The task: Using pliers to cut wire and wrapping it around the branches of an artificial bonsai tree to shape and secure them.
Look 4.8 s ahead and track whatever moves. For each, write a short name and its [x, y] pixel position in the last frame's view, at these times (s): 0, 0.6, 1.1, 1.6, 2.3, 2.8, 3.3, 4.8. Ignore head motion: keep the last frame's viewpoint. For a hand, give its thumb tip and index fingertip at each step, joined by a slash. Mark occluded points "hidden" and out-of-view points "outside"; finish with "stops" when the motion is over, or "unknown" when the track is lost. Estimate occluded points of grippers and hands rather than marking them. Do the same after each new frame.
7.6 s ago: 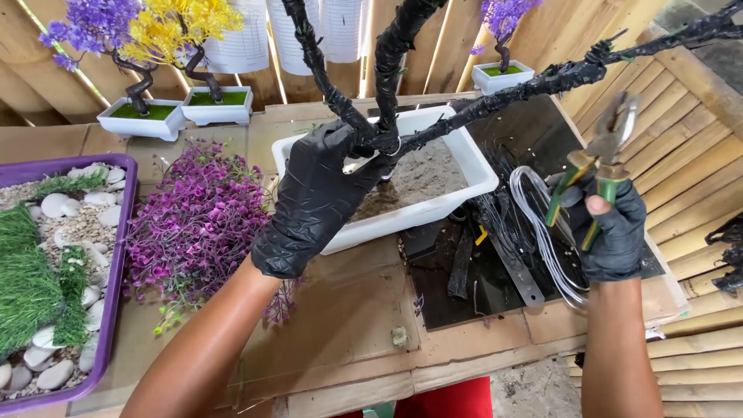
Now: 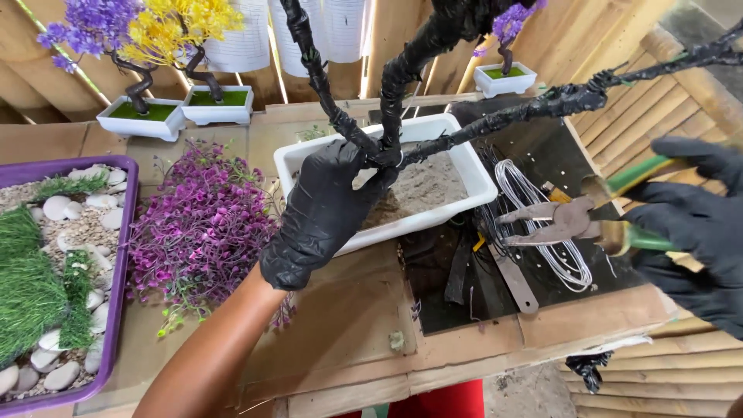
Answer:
green and yellow handled pliers: [598, 215] [465, 83] [455, 61] [444, 38] [460, 74] [431, 79] [423, 92] [408, 73]
black wrapped bonsai branches: [390, 134] [385, 147] [378, 151] [380, 144] [377, 133] stops
left hand: [391, 165]/[397, 148] [380, 91]/[391, 86] [377, 82]/[389, 76] [405, 73]/[412, 78] [363, 72]/[381, 60] [386, 182]/[380, 139] [399, 154]/[393, 142] [387, 154]/[385, 135]
right hand: [615, 243]/[620, 218] [481, 63]/[473, 19] [483, 39]/[500, 34] [492, 6]/outside [516, 31]/outside [478, 76]/[463, 43] [466, 142]/[459, 114] [413, 58]/[420, 22]

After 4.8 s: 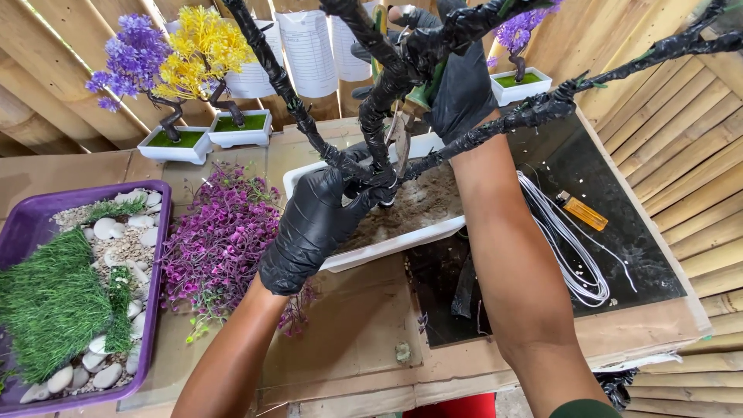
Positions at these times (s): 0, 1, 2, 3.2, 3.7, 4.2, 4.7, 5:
green and yellow handled pliers: [412, 99] [380, 95] [387, 85] [499, 173] [499, 158] [528, 198] stops
left hand: [386, 183]/[384, 166] [371, 189]/[388, 171] [392, 185]/[389, 170] [401, 191]/[392, 173] [401, 188]/[394, 173] [394, 188]/[395, 176] [397, 191]/[401, 177] [400, 191]/[403, 177]
right hand: [416, 85]/[422, 51] [412, 7]/[350, 15] [444, 38]/[423, 6] [486, 179]/[498, 163] [484, 157]/[500, 152] [501, 222]/[509, 220] [461, 169]/[420, 123] [410, 150]/[392, 113]

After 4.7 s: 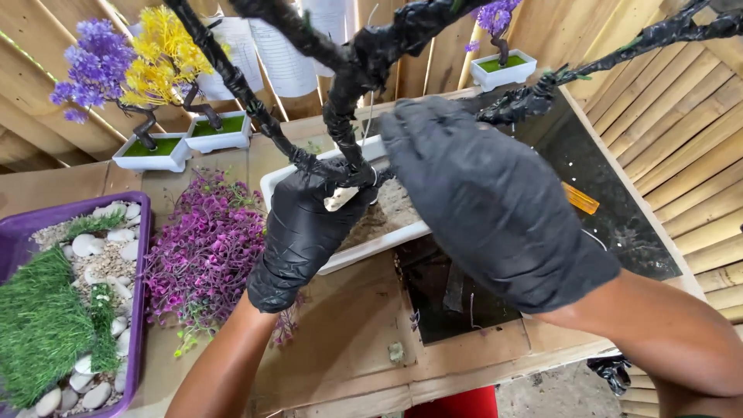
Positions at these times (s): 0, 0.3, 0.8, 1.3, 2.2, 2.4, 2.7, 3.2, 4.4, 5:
short piece of white wire: [374, 174] hidden hidden hidden [378, 174] [382, 177] [375, 188] [380, 200] [376, 201] [360, 197]
left hand: [371, 185]/[373, 170] [374, 185]/[375, 169] [372, 185]/[373, 171] [368, 184]/[372, 169] [371, 183]/[372, 176] [370, 185]/[372, 177] [367, 186]/[373, 176] [375, 188]/[365, 181] [381, 211]/[363, 214] [353, 208]/[343, 232]
right hand: [432, 158]/[384, 111] [382, 141]/[360, 103] [380, 111]/[370, 101] [409, 143]/[421, 148] [417, 197]/[406, 191] [423, 193]/[420, 215] [397, 212]/[393, 221] [394, 239]/[394, 210] [381, 177]/[368, 165] [374, 182]/[368, 165]

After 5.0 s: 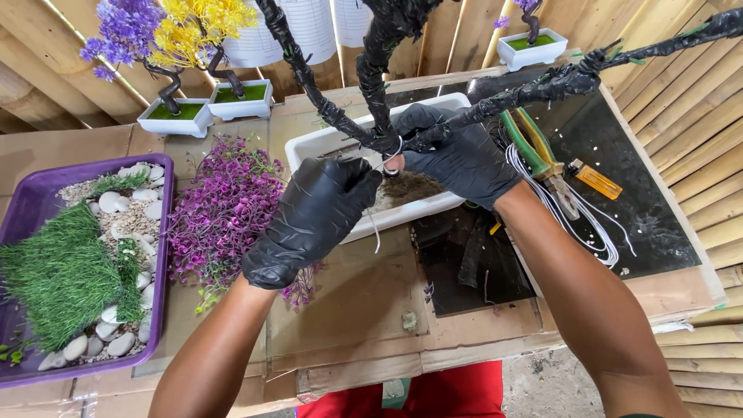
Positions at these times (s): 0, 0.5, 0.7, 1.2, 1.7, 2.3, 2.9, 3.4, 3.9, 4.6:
short piece of white wire: [385, 163] [390, 154] [391, 151] [397, 149] [397, 149] [396, 149] [395, 147] [398, 136] [401, 140] [395, 121]
left hand: [378, 173]/[367, 197] [361, 167]/[357, 160] [361, 155]/[357, 178] [361, 141]/[352, 138] [344, 113]/[355, 102] [355, 80]/[365, 74] [312, 93]/[300, 86] [391, 157]/[381, 138] [404, 156]/[390, 133] [404, 133]/[394, 134]
right hand: [400, 148]/[394, 132] [386, 163]/[393, 138] [387, 164]/[392, 139] [387, 163]/[393, 138] [389, 163]/[394, 138] [385, 164]/[390, 142] [387, 163]/[393, 143] [401, 162]/[410, 126] [394, 159]/[407, 129] [397, 150]/[387, 110]

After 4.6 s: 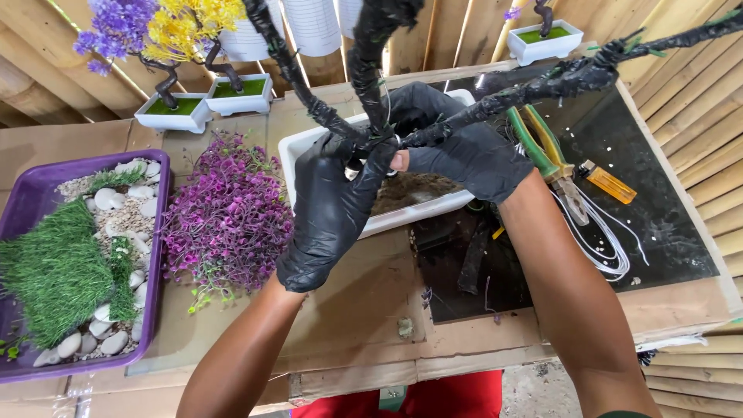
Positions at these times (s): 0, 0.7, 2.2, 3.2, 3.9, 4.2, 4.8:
short piece of white wire: [389, 122] [413, 105] [420, 128] [417, 133] [414, 136] [406, 148] [389, 161]
left hand: [397, 136]/[388, 136] [394, 137]/[393, 135] [399, 138]/[394, 128] [376, 146]/[395, 135] [368, 149]/[385, 145] [375, 148]/[390, 139] [386, 146]/[390, 139]
right hand: [391, 152]/[381, 109] [403, 160]/[395, 128] [413, 142]/[401, 145] [409, 138]/[419, 119] [433, 136]/[442, 111] [437, 159]/[437, 159] [381, 205]/[391, 217]

